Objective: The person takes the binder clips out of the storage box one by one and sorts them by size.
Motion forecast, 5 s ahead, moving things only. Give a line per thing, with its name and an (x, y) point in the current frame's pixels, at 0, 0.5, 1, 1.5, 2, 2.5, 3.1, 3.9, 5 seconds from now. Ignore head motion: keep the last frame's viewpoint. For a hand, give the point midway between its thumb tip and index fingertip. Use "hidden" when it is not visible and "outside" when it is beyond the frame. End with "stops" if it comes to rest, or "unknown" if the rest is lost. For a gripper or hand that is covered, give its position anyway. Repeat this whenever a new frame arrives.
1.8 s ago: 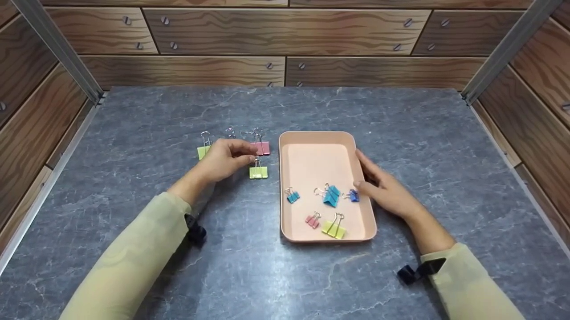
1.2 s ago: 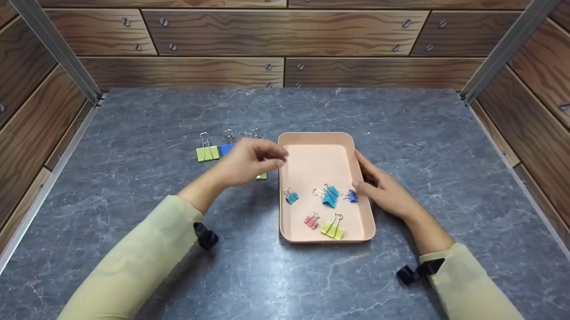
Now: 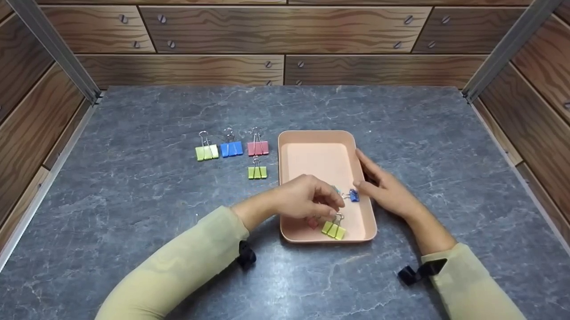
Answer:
medium yellow-green binder clip: (334, 230) (334, 230) (333, 230) (334, 230) (336, 211) (308, 174) (256, 154) (234, 162) (233, 173)
left hand: (344, 216) (347, 221) (348, 221) (350, 221) (348, 201) (317, 165) (265, 144) (242, 155) (243, 164)

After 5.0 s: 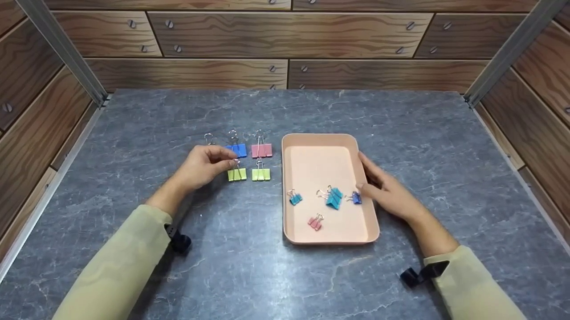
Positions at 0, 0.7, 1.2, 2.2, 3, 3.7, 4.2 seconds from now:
left hand: (247, 166) (246, 166) (243, 162) (312, 169) (335, 187) (338, 197) (337, 198)

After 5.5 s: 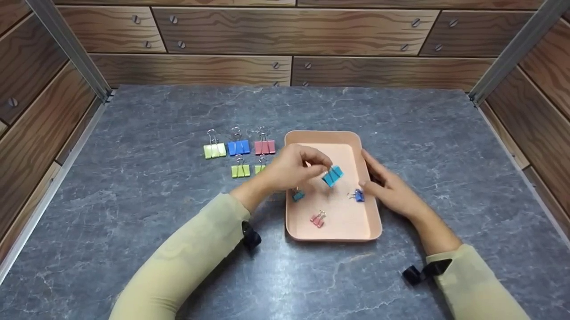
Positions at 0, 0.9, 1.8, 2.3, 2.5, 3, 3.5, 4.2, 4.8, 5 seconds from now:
medium teal binder clip: (332, 176) (277, 145) (228, 152) (217, 158) (216, 161) (214, 166) (213, 170) stops
left hand: (336, 172) (283, 137) (237, 144) (228, 149) (227, 152) (226, 157) stops

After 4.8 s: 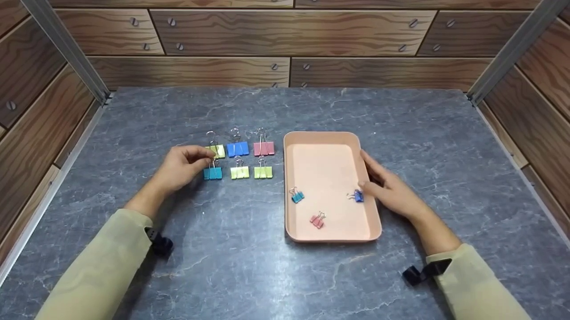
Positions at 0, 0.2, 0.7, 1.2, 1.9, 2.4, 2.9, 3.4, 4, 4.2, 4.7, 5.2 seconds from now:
small pink binder clip: (317, 221) (317, 221) (317, 221) (317, 221) (317, 221) (317, 221) (317, 221) (317, 223) (318, 223) (318, 223) (319, 221) (319, 199)
left hand: (224, 163) (223, 162) (221, 152) (261, 148) (326, 184) (333, 208) (332, 217) (332, 219) (332, 218) (332, 218) (333, 214) (332, 195)

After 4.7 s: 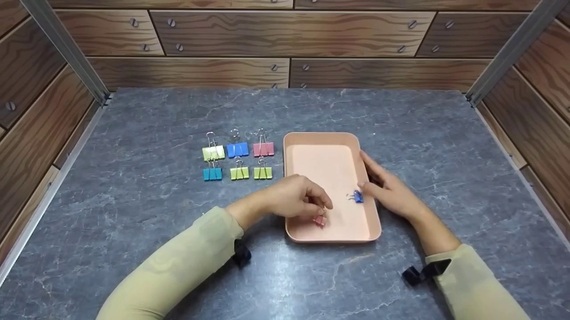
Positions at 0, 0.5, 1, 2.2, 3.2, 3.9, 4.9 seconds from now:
small pink binder clip: (319, 221) (319, 200) (302, 180) (267, 182) (262, 195) stops
left hand: (333, 215) (332, 196) (312, 175) (277, 179) (274, 190) (275, 192) (273, 188)

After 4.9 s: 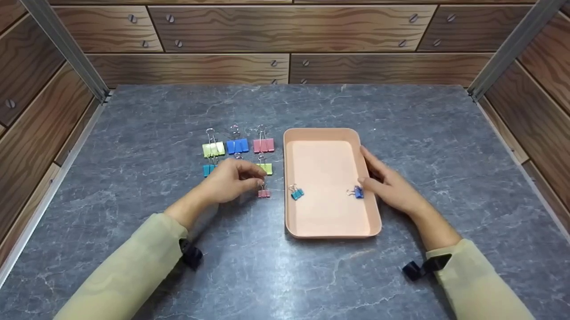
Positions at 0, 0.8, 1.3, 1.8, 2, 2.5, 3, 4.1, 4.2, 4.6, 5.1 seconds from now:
small teal binder clip: (297, 194) (297, 194) (297, 194) (297, 194) (297, 194) (297, 194) (298, 195) (296, 173) (293, 170) (275, 165) (249, 170)
left hand: (273, 184) (301, 177) (304, 181) (307, 187) (308, 189) (307, 191) (308, 192) (306, 168) (304, 165) (286, 159) (263, 164)

